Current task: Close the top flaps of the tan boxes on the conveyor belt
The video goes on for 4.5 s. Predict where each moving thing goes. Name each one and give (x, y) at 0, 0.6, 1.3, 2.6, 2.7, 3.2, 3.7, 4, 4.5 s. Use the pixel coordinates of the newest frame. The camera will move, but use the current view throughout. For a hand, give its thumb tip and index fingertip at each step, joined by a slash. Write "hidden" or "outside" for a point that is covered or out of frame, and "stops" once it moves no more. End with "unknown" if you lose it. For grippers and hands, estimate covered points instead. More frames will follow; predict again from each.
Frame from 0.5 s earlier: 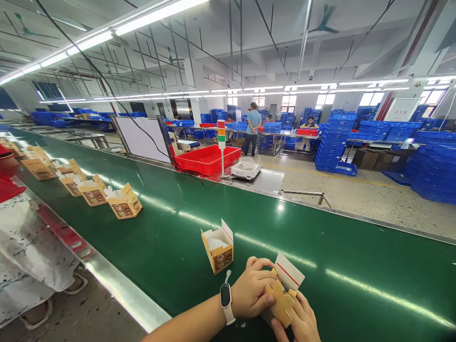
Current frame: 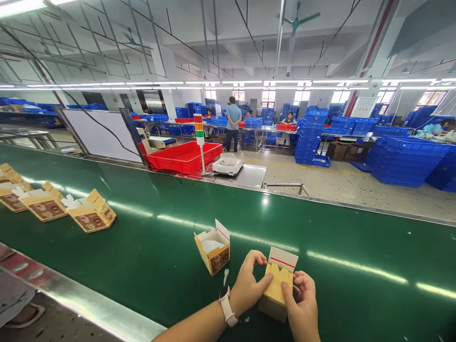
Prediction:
tan cardboard box: (279, 285) (297, 294) (381, 324) stops
tan cardboard box: (213, 250) (213, 250) (262, 269) (282, 276) (286, 278) outside stops
tan cardboard box: (91, 213) (91, 213) (91, 213) (91, 213) (91, 213) (91, 213) (192, 254) (251, 278) (267, 269)
left hand: (270, 275)/(266, 267) (295, 282)/(288, 271) (260, 293)/(260, 264) (282, 274)/(281, 255) (284, 269)/(281, 252) (169, 228)/(118, 235) unknown
right hand: (285, 280)/(289, 284) (310, 271)/(317, 268) (262, 301)/(268, 270) (284, 271)/(292, 260) (295, 273)/(305, 265) (286, 303)/(304, 297) (249, 338)/(250, 298) (253, 317)/(270, 280) (275, 294)/(280, 269)

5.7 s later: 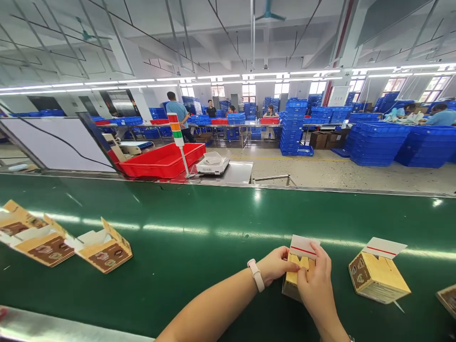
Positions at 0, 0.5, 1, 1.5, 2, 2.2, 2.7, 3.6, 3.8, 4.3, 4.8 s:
tan cardboard box: (301, 271) (319, 282) (339, 296) (355, 291) (372, 300) stops
tan cardboard box: (103, 249) (103, 249) (103, 249) (103, 249) (103, 249) (159, 253) (233, 288) (276, 291) (305, 284) (312, 300) (312, 300)
tan cardboard box: (46, 247) (46, 247) (46, 247) (46, 247) (46, 247) (46, 247) (46, 247) (46, 247) (46, 247) (195, 289) (229, 310)
left hand: (305, 273)/(300, 256) (323, 270)/(318, 262) (346, 280)/(346, 276) (271, 271)/(267, 264) unknown
right hand: (302, 265)/(309, 244) (317, 268)/(318, 259) (329, 272)/(331, 269) (339, 300)/(346, 280) (341, 302)/(376, 289) (307, 318)/(323, 301) (245, 311)/(235, 294) (281, 305)/(295, 273) (308, 298)/(310, 267) outside/(246, 302) (259, 295)/(265, 293)

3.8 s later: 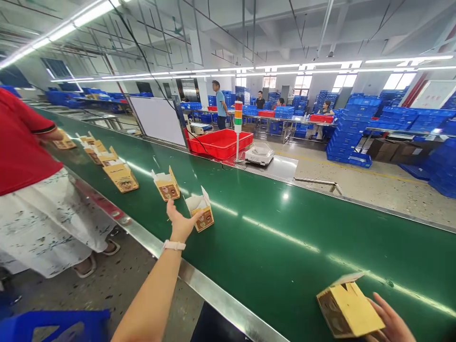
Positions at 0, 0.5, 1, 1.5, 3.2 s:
tan cardboard box: (349, 307) (397, 330) (397, 330) (397, 330) hidden
tan cardboard box: (200, 211) (279, 265) (310, 295) (343, 322) outside
tan cardboard box: (167, 185) (167, 185) (167, 185) (167, 185) (245, 225)
left hand: (204, 211)/(173, 201) (274, 287)/(255, 252) (284, 286)/(277, 266) (302, 313)/(294, 268) (243, 234)/(230, 217)
right hand: (345, 323)/(351, 292) (267, 337)/(283, 293) (294, 294)/(298, 295) (346, 336)/(363, 329) (292, 325)/(292, 310)

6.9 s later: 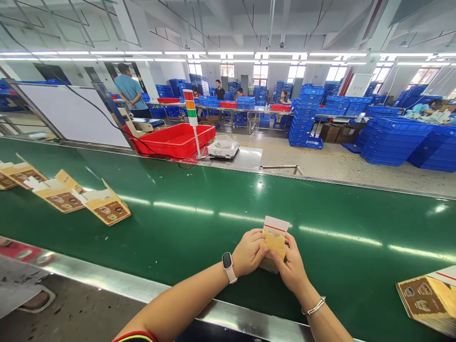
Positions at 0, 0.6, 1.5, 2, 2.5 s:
tan cardboard box: (274, 245) (288, 255) (315, 259) (342, 265) (377, 273)
tan cardboard box: (108, 206) (108, 206) (108, 206) (142, 209) (215, 234)
left hand: (268, 248)/(272, 248) (287, 249)/(288, 239) (188, 221)/(183, 218) (161, 210)/(132, 202) (233, 246)/(217, 223)
right hand: (270, 250)/(269, 236) (289, 250)/(290, 239) (350, 245)/(357, 239) unknown

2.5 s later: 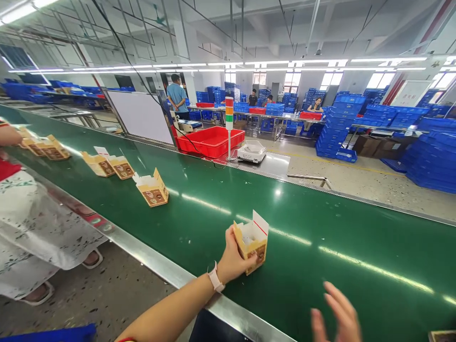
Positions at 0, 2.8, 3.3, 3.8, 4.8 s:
tan cardboard box: (251, 242) hidden outside outside hidden
tan cardboard box: (152, 189) (234, 234) (271, 247) (291, 258) (446, 334)
left hand: (254, 254)/(240, 228) (232, 238)/(199, 220) (254, 268)/(244, 242) (280, 260)/(281, 244) (186, 196)/(154, 193)

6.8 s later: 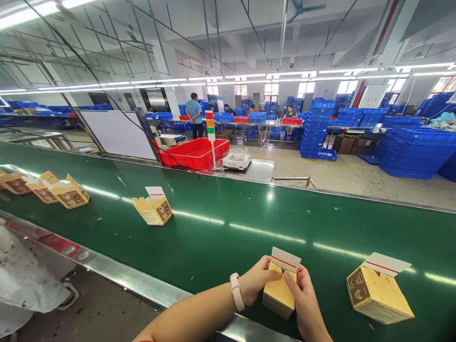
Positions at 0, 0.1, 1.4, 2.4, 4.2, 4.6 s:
tan cardboard box: (281, 285) (281, 288) outside stops
tan cardboard box: (153, 208) (153, 208) (243, 243) (289, 285) (389, 300) (389, 300)
left hand: (283, 280)/(280, 264) (277, 269)/(274, 263) (246, 260)/(235, 237) (291, 282)/(284, 265) (251, 290)/(250, 308) unknown
right hand: (286, 275)/(288, 265) (286, 288)/(295, 268) (282, 316)/(278, 291) (291, 283)/(293, 265) unknown

